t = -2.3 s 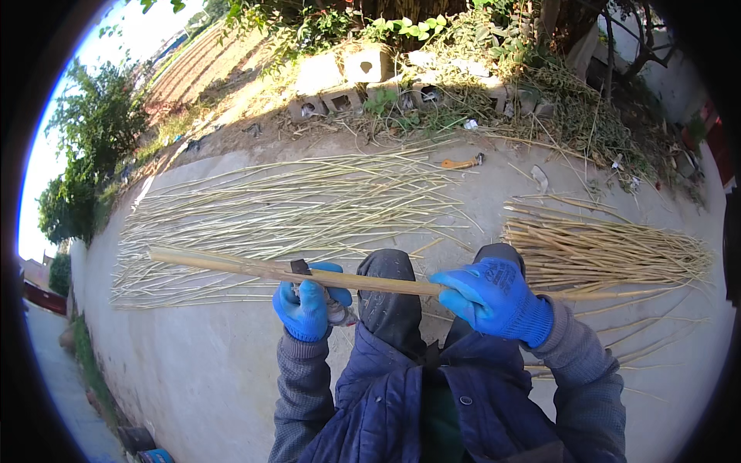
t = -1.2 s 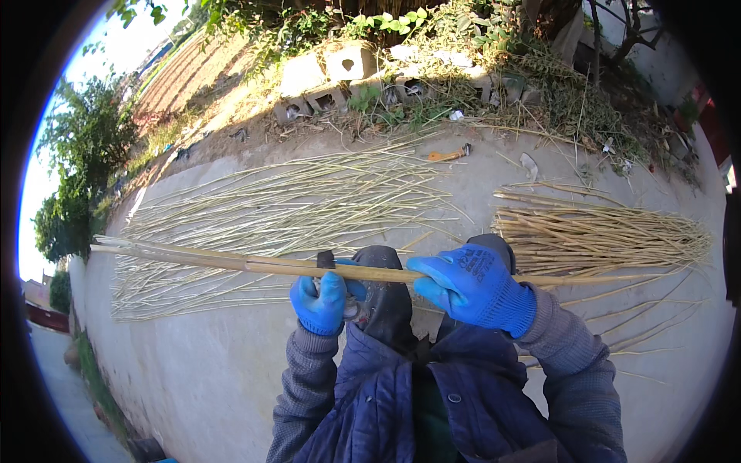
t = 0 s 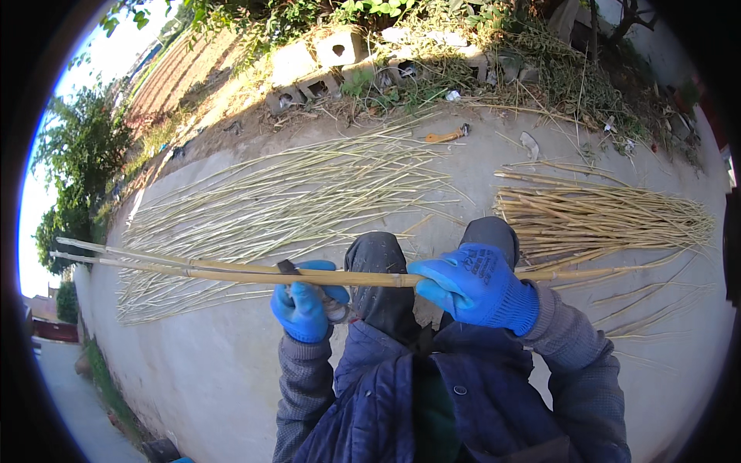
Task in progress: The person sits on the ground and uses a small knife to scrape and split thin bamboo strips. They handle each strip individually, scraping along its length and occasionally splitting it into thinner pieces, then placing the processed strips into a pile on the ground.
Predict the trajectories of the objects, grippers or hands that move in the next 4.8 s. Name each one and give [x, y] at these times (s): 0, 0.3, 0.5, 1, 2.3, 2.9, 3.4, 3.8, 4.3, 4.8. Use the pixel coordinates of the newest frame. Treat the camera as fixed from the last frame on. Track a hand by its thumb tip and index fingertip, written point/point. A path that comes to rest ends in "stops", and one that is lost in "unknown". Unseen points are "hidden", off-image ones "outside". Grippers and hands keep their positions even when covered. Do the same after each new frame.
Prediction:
small knife with cloth-wrapped handle: [317, 294] [354, 291] [387, 293] [340, 294] [301, 322] [296, 346] [302, 344] [303, 343] [345, 343] [312, 339]
long thin bamboo cane: [365, 279] [368, 280] [372, 283] [358, 282] [326, 311] [292, 334] [289, 332] [295, 327] [302, 331] [296, 324]
left hand: [293, 276]/[326, 264] [371, 293]/[375, 281] [387, 289]/[389, 279] [338, 279]/[345, 270] [288, 320]/[313, 293] [264, 340]/[289, 317] [276, 332]/[299, 321] [275, 328]/[298, 317] [319, 326]/[334, 318] [283, 322]/[302, 315]
right hand: [420, 291]/[419, 265] [404, 295]/[406, 273] [410, 296]/[410, 275] [426, 308]/[430, 286] [401, 332]/[388, 303] [344, 339]/[339, 324] [311, 338]/[315, 324] [328, 329]/[330, 319] [318, 335]/[317, 323] [330, 322]/[333, 313]

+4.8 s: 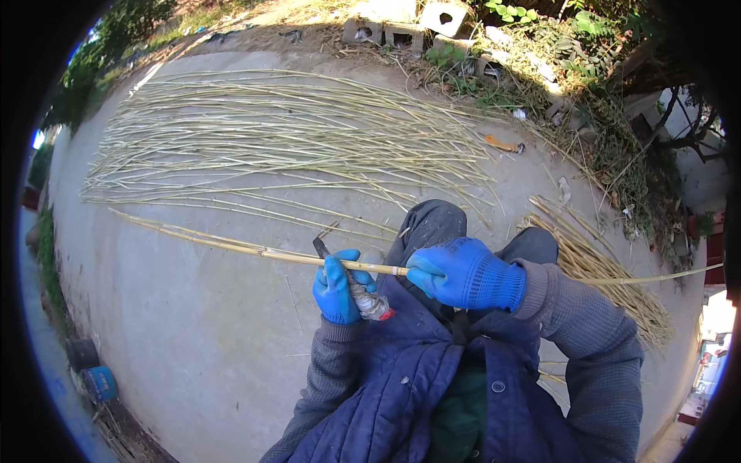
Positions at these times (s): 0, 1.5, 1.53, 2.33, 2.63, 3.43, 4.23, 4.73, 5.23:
small knife with cloth-wrapped handle: [355, 287] [390, 292] [385, 289] [389, 283] [404, 290] [413, 283] [333, 226] [322, 238] [373, 253]
long thin bamboo cane: [353, 265] [347, 260] [345, 258] [342, 250] [340, 254] [296, 218] [270, 189] [255, 203] [281, 205]
left hand: [325, 256]/[350, 255] [348, 251]/[366, 252] [348, 252]/[366, 251] [377, 252]/[390, 252] [389, 255]/[399, 254] [417, 237]/[428, 242] [334, 192]/[343, 202] [310, 209]/[323, 213] [356, 220]/[369, 223]
right hand: [418, 277]/[417, 268] [420, 270]/[419, 264] [420, 270]/[421, 264] [421, 265]/[426, 263] [412, 268]/[415, 262] [436, 257]/[431, 247] [436, 234]/[429, 231] [408, 234]/[412, 239] [397, 236]/[404, 237]

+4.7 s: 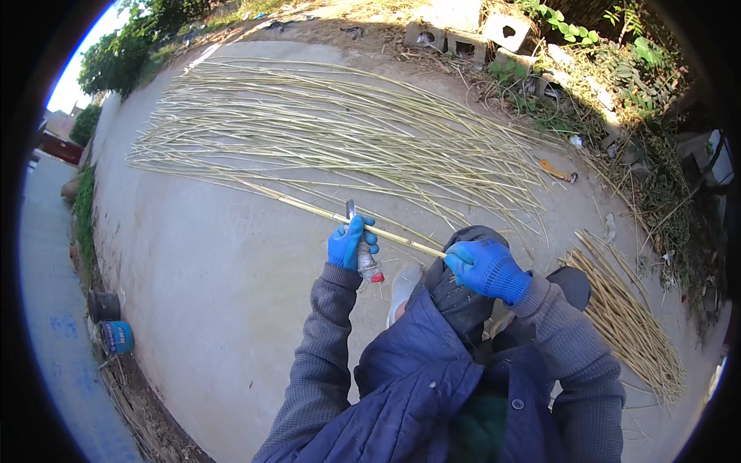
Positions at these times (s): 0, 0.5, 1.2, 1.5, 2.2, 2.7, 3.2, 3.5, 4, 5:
small knife with cloth-wrapped handle: [364, 248] [412, 271] [415, 262] [431, 262] [433, 224] [401, 205] [388, 213] [381, 217] [370, 224] [520, 324]
long thin bamboo cane: [301, 205] [327, 211] [337, 206] [350, 204] hidden hidden hidden hidden hidden hidden
long thin bamboo cane: hidden hidden hidden hidden [594, 370] [594, 370] [594, 370] [593, 372] [618, 367] [602, 372]
left hand: [356, 217]/[369, 222] [400, 236]/[412, 240] [417, 229]/[431, 237] [431, 231]/[444, 237] [449, 174]/[468, 196] [421, 197]/[409, 201] [357, 279]/[346, 278] [378, 273]/[364, 270] [384, 234]/[374, 228] [534, 341]/[535, 329]
right hand: [449, 259]/[452, 264] [438, 260]/[445, 261] [460, 262]/[462, 259] [480, 264]/[480, 259] [504, 203]/[495, 209] [591, 322]/[594, 318] [530, 344]/[537, 342] [523, 344]/[524, 345] [565, 343]/[574, 331] [546, 353]/[572, 327]

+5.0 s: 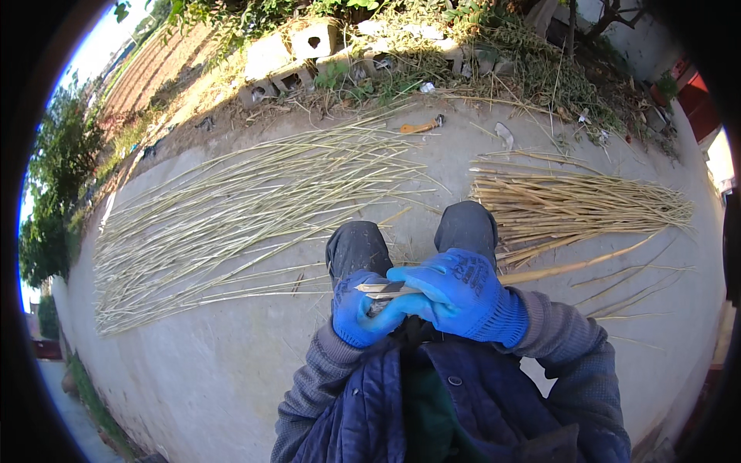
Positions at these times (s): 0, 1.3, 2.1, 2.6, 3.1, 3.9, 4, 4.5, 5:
small knife with cloth-wrapped handle: [375, 294] [373, 328] [335, 309] [361, 304] [382, 301] [298, 306] [317, 308] [360, 296] [338, 309]
long thin bamboo cane: [544, 272] [535, 299] [466, 286] [449, 287] [435, 297] [393, 285] [390, 290] [374, 297] [366, 299]
left hand: [401, 299]/[399, 288] [370, 319]/[378, 286] [329, 303]/[346, 280] [347, 302]/[342, 255] [363, 315]/[367, 261] [261, 302]/[285, 258] [293, 305]/[300, 259] [362, 310]/[374, 264] [311, 307]/[330, 249]
right hand: [402, 307]/[398, 270] [412, 335]/[415, 296] [426, 304]/[426, 264] [420, 310]/[424, 279] [414, 317]/[414, 280] [418, 291]/[424, 250] [413, 298]/[421, 263] [398, 312]/[402, 286] [402, 312]/[401, 274]

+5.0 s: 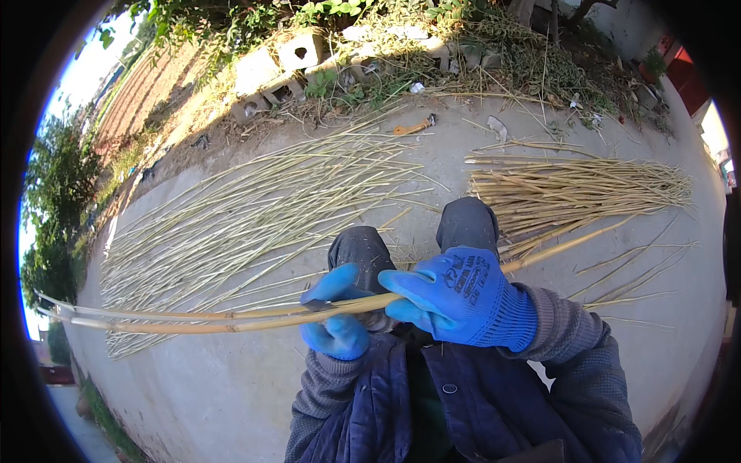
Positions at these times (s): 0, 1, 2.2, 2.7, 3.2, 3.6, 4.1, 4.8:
small knife with cloth-wrapped handle: [342, 313] [299, 327] [281, 352] [289, 338] [270, 341] [280, 332] [303, 322] [288, 314]
long thin bamboo cane: [370, 302] [353, 312] [296, 336] [287, 329] [277, 325] [281, 314] [288, 317] [299, 292]
left hand: [315, 312]/[330, 256] [266, 319]/[277, 278] [246, 356]/[265, 311] [257, 337]/[272, 306] [240, 343]/[257, 306] [251, 331]/[267, 304] [277, 321]/[296, 295] [266, 304]/[282, 283]
right hand: [404, 311]/[399, 275] [407, 317]/[399, 284] [342, 338]/[319, 313] [298, 339]/[295, 316] [294, 331]/[307, 313] [294, 315]/[288, 298] [303, 324]/[306, 311] [333, 286]/[332, 268]

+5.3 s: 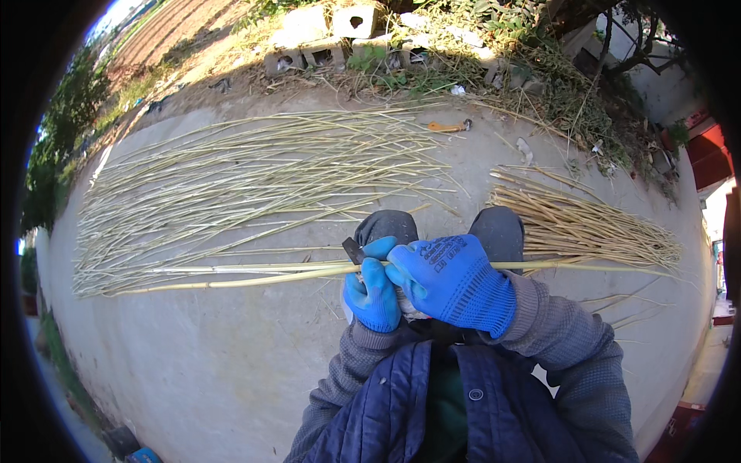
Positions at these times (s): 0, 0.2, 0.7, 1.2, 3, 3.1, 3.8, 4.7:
small knife with cloth-wrapped handle: [382, 280] [399, 287] [299, 271] [276, 282] [318, 271] [321, 271] [319, 268] [381, 271]
long thin bamboo cane: [353, 269] [347, 264] [258, 256] [241, 268] [280, 253] [280, 253] [270, 250] [293, 251]
left hand: [362, 259]/[379, 244] [373, 253]/[390, 244] [278, 242]/[300, 243] [253, 259]/[269, 255] [308, 247]/[322, 240] [310, 245]/[324, 239] [306, 241]/[322, 238] [368, 244]/[376, 243]
right hand: [396, 278]/[407, 270] [415, 265]/[420, 254] [436, 238]/[433, 227] [393, 259]/[394, 253] [379, 250]/[389, 247] [379, 249]/[389, 246] [400, 251]/[399, 242] [393, 264]/[395, 253]

